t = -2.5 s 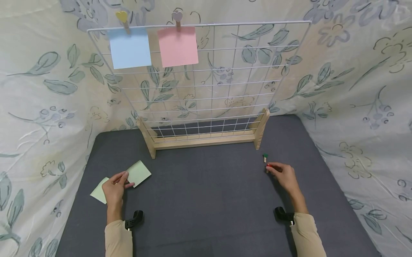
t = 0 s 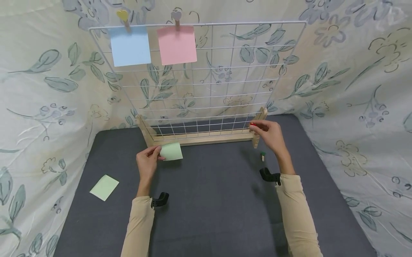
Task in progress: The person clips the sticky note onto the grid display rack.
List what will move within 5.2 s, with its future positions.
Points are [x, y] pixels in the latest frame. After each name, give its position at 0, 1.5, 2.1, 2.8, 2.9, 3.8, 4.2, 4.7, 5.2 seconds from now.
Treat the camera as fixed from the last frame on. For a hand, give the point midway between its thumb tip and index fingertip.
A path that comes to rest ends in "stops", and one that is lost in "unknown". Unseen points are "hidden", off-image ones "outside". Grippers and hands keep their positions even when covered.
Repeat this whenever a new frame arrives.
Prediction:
light green sticky note: [171, 151] [205, 120] [208, 109] [218, 92] [218, 92] [235, 68] [228, 54] [226, 51] [228, 46]
red heart clothespin: [251, 126] [235, 111] [236, 97] [241, 79] [242, 75] [251, 42] [248, 19] [236, 17] [231, 21]
left hand: [161, 147] [196, 112] [198, 100] [207, 84] [208, 82] [220, 56] [214, 40] [214, 35] [215, 31]
right hand: [252, 125] [236, 110] [236, 95] [242, 76] [244, 72] [251, 36] [250, 12] [237, 7] [230, 12]

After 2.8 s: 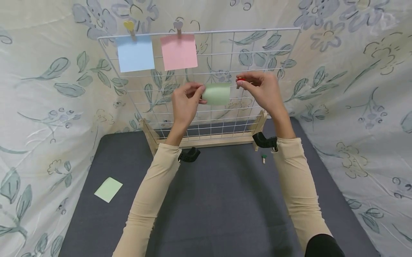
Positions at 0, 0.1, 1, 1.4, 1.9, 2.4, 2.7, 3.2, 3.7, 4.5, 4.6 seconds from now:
light green sticky note: [217, 94] [218, 94] [232, 70] [225, 57] [224, 55] [225, 51] stops
red heart clothespin: [239, 81] [240, 78] [248, 46] [244, 26] [232, 24] [227, 27] stops
left hand: [207, 86] [208, 85] [218, 60] [212, 45] [212, 41] [213, 37] [212, 36] [210, 37] [212, 47] [211, 71] [209, 74]
right hand: [240, 79] [242, 75] [247, 41] [245, 19] [233, 15] [227, 20] [225, 20] [243, 21] [248, 44] [240, 70] [239, 73]

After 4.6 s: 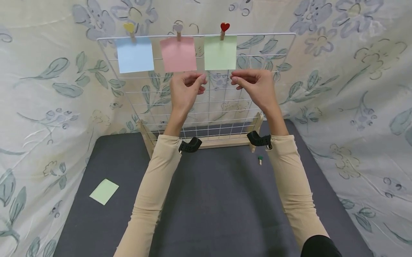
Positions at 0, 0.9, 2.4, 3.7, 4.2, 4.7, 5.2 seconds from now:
light green sticky note: [104, 191] [104, 191] [104, 191] [107, 186] [114, 182] [121, 173] [138, 166]
green heart clothespin: [261, 160] [261, 160] [261, 160] [258, 157] [261, 158] [264, 152] [267, 145]
left hand: [206, 75] [182, 113] [156, 155] [92, 193] [101, 192] [109, 181] [125, 169]
right hand: [235, 75] [243, 111] [256, 148] [262, 158] [263, 158] [266, 151] [268, 145]

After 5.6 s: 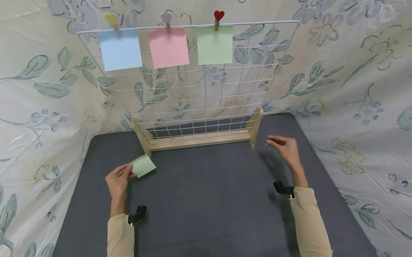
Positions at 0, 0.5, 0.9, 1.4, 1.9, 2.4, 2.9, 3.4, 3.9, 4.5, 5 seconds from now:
light green sticky note: [142, 166] [155, 160] [165, 157] [177, 153] [192, 148] [206, 133] [221, 118] [235, 106] [250, 87] [261, 66] [266, 51]
green heart clothespin: [267, 141] [265, 138] [265, 135] [263, 129] [266, 118] [264, 106] [264, 99] [265, 92] [273, 71] [291, 40] [280, 15]
left hand: [131, 165] [144, 156] [155, 152] [167, 148] [182, 141] [197, 127] [213, 110] [226, 97] [240, 77] [251, 50] [256, 35]
right hand: [269, 139] [267, 135] [267, 132] [265, 126] [268, 115] [266, 102] [265, 97] [267, 89] [274, 66] [294, 33] [282, 6]

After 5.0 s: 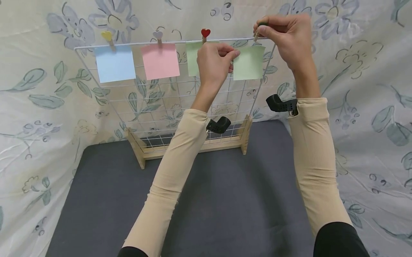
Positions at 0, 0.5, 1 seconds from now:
right hand: [260, 25] [255, 26] [250, 30]

